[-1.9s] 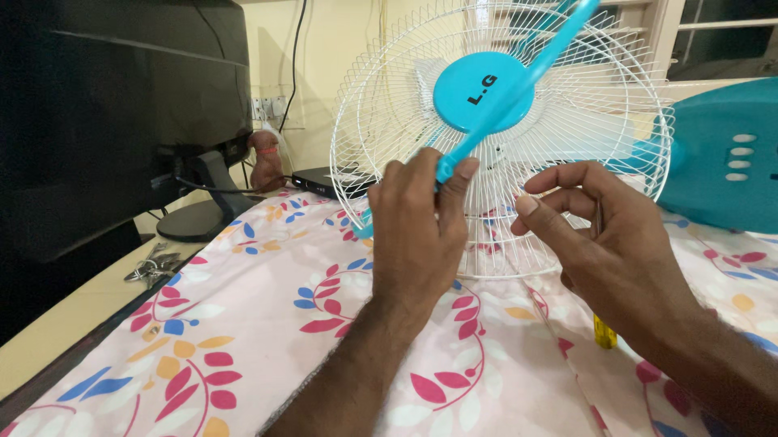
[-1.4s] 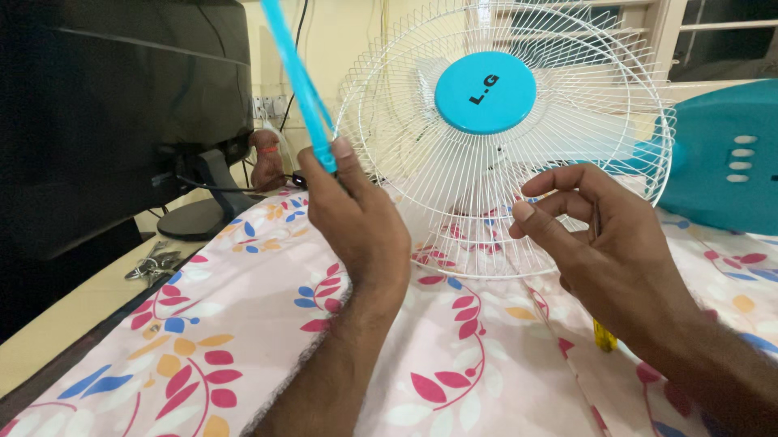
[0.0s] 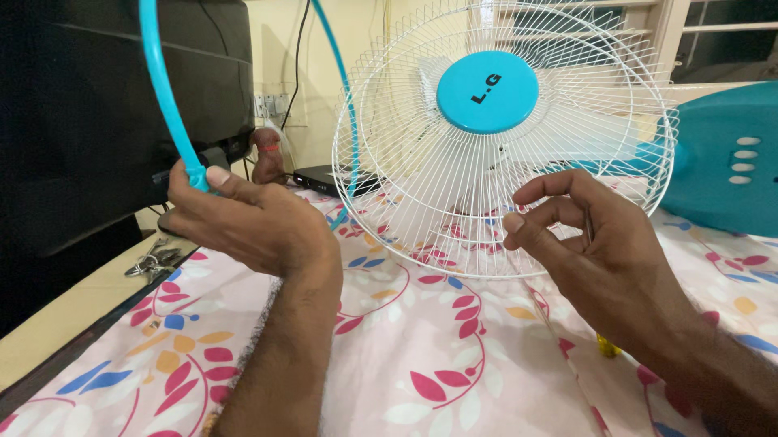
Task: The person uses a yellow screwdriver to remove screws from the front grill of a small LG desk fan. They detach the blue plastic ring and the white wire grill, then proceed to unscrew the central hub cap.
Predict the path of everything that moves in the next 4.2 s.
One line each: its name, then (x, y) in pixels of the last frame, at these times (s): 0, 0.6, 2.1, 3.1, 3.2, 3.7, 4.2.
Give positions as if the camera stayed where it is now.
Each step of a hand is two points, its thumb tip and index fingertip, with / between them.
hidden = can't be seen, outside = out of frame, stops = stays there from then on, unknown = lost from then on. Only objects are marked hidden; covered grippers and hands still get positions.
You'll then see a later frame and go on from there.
blue plastic ring: (176, 127) (155, 146) (186, 178) (246, 108) (301, 90) (507, 179) (504, 200)
yellow screwdriver: (607, 342) (607, 348) (607, 282) (502, 246) (510, 246) (606, 225) (616, 224)
left hand: (208, 171)/(193, 165) (235, 192)/(187, 198) (421, 193)/(402, 163) (274, 141)/(239, 113) (311, 137)/(290, 100) (457, 205)/(497, 170) (474, 214)/(436, 150)
right hand: (516, 227)/(522, 207) (518, 237)/(518, 213) (606, 197)/(576, 222) (493, 252)/(498, 291) (500, 246)/(500, 284) (570, 172)/(546, 192) (586, 181)/(557, 215)

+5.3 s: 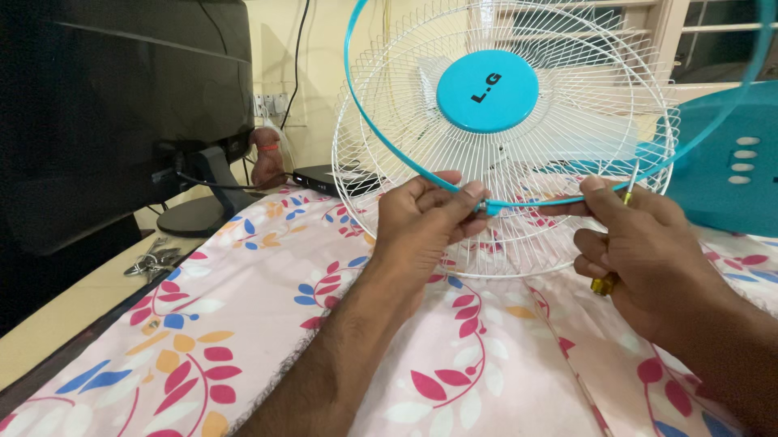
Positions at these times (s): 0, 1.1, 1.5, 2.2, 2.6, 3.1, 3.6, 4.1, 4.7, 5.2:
blue plastic ring: (511, 204) (503, 202) (502, 186) (525, 163) (505, 168) (503, 162) (503, 160) (503, 185) (500, 198) (499, 196)
yellow screwdriver: (620, 218) (627, 216) (619, 211) (625, 187) (570, 240) (516, 212) (551, 210) (520, 206) (526, 213) (522, 214)
small metal screw: (481, 208) hidden hidden (513, 167) (486, 176) (444, 177) (450, 183) (456, 189) (465, 199) (464, 198)
left hand: (476, 183)/(457, 176) (492, 210)/(498, 206) (492, 200)/(494, 200) (489, 196)/(509, 199) (460, 167)/(476, 178) (465, 178)/(468, 181) (457, 168)/(464, 165) (476, 193)/(480, 175) (486, 205)/(489, 185) (485, 202)/(483, 184)
right hand: (597, 181)/(584, 215) (574, 180)/(556, 201) (568, 183)/(567, 195) (582, 175)/(557, 197) (561, 199)/(536, 217) (513, 223)/(520, 209) (526, 208)/(539, 191) (528, 218)/(532, 208) (540, 227)/(547, 217) (537, 224)/(539, 222)

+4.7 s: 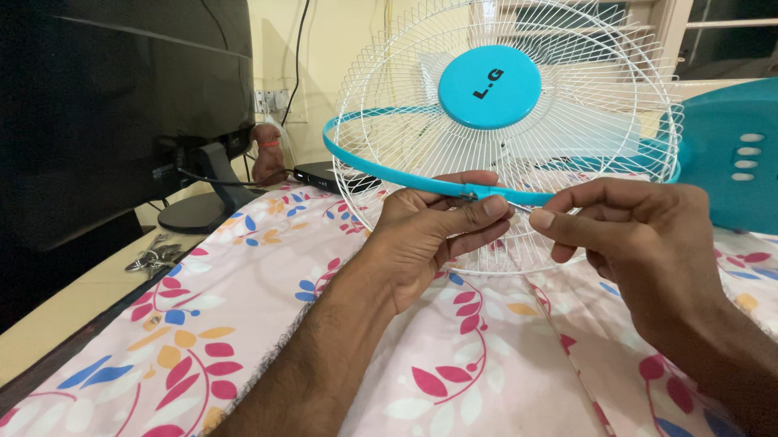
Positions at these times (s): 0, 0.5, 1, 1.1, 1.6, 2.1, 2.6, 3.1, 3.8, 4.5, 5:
yellow screwdriver: (530, 210) (526, 211) (582, 222) (585, 220) (572, 199) (573, 199) (573, 216) (559, 204) (593, 178) (580, 183) (584, 181)
small metal screw: (469, 195) (468, 194) (462, 190) (462, 190) (464, 193) (457, 194) (453, 190) hidden hidden (490, 194) (491, 195)
left hand: (491, 201)/(493, 182) (489, 199)/(487, 180) (485, 195)/(483, 179) (483, 195)/(481, 179) (483, 197)/(482, 182) (479, 197)/(478, 182) (479, 192)/(476, 179) (497, 212)/(480, 197) (505, 202)/(453, 217) (488, 204)/(482, 192) (487, 197)/(472, 187)
right hand: (545, 224)/(551, 214) (541, 221)/(544, 219) (546, 218)/(550, 204) (549, 215)/(556, 199) (550, 221)/(562, 187) (552, 223)/(556, 190) (547, 219)/(566, 202) (508, 213)/(506, 204) (533, 193)/(526, 188) (528, 197)/(517, 204) (530, 198)/(524, 193)

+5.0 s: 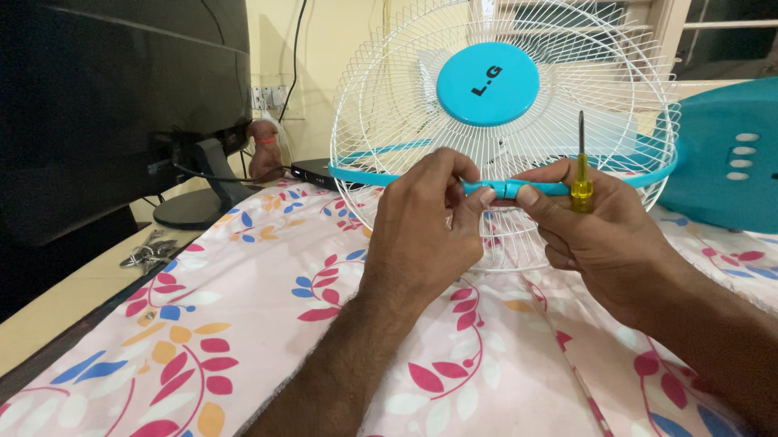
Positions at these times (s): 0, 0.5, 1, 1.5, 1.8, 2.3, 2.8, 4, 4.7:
left hand: (484, 193)/(469, 183) (487, 178)/(466, 178) (478, 176)/(462, 174) (483, 181)/(464, 176) (486, 174)/(465, 174) (480, 177)/(464, 176) (474, 185)/(463, 176) (470, 193)/(464, 173) (476, 198)/(466, 174)

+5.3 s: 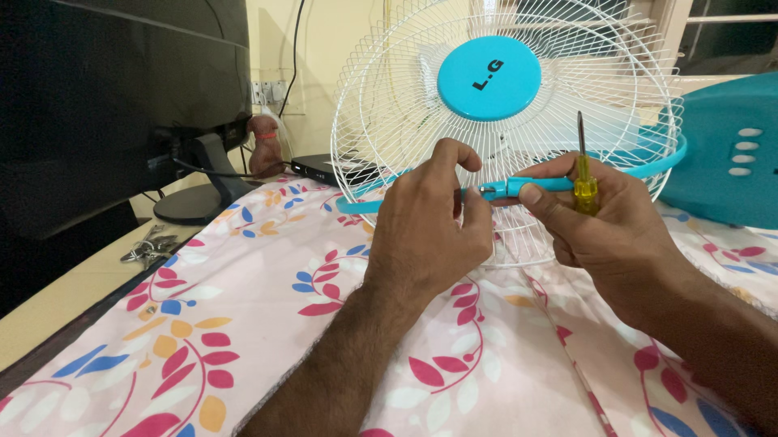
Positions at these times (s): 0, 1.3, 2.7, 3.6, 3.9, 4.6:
left hand: (473, 195)/(469, 165) (470, 203)/(469, 170) (481, 171)/(467, 171) (477, 200)/(472, 177) (481, 191)/(473, 181) (491, 169)/(470, 180)

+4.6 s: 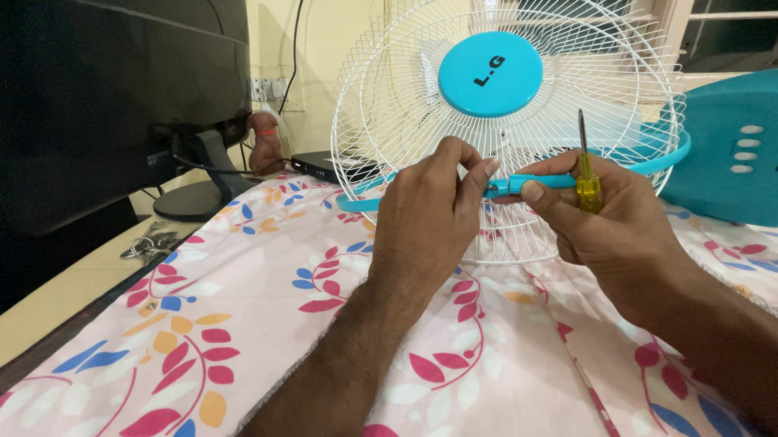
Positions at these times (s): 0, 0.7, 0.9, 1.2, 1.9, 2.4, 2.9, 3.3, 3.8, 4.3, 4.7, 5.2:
blue plastic ring: (514, 183) (514, 185) (513, 189) (518, 188) (515, 194) (511, 195) (511, 199) (513, 195) (515, 192) (515, 194) (515, 192) (525, 180)
yellow screwdriver: (587, 176) (587, 176) (582, 179) (581, 180) (573, 182) (570, 182) (567, 187) (571, 184) (572, 183) (567, 190) (569, 187) (606, 168)
small metal screw: (492, 188) (492, 189) (490, 194) (491, 196) (490, 204) (486, 204) (485, 210) (489, 205) (491, 202) (488, 200) (500, 201) (510, 202)
left hand: (490, 166)/(470, 177) (473, 205)/(472, 185) (460, 201)/(467, 190) (405, 158)/(416, 170) (434, 230)/(405, 224) (421, 268)/(404, 268) (424, 272)/(420, 265) (434, 263)/(414, 251) (479, 211)/(467, 215) (481, 206)/(473, 206) (491, 212)/(490, 210) (502, 211)/(498, 206)
right hand: (527, 194)/(525, 189) (528, 193)/(524, 187) (527, 197)/(521, 190) (524, 194)/(521, 189) (518, 200)/(513, 192) (516, 198)/(509, 190) (514, 204)/(507, 198) (518, 200)/(509, 193) (523, 203)/(513, 191) (513, 213)/(507, 191) (513, 212)/(508, 189) (536, 200)/(539, 190)

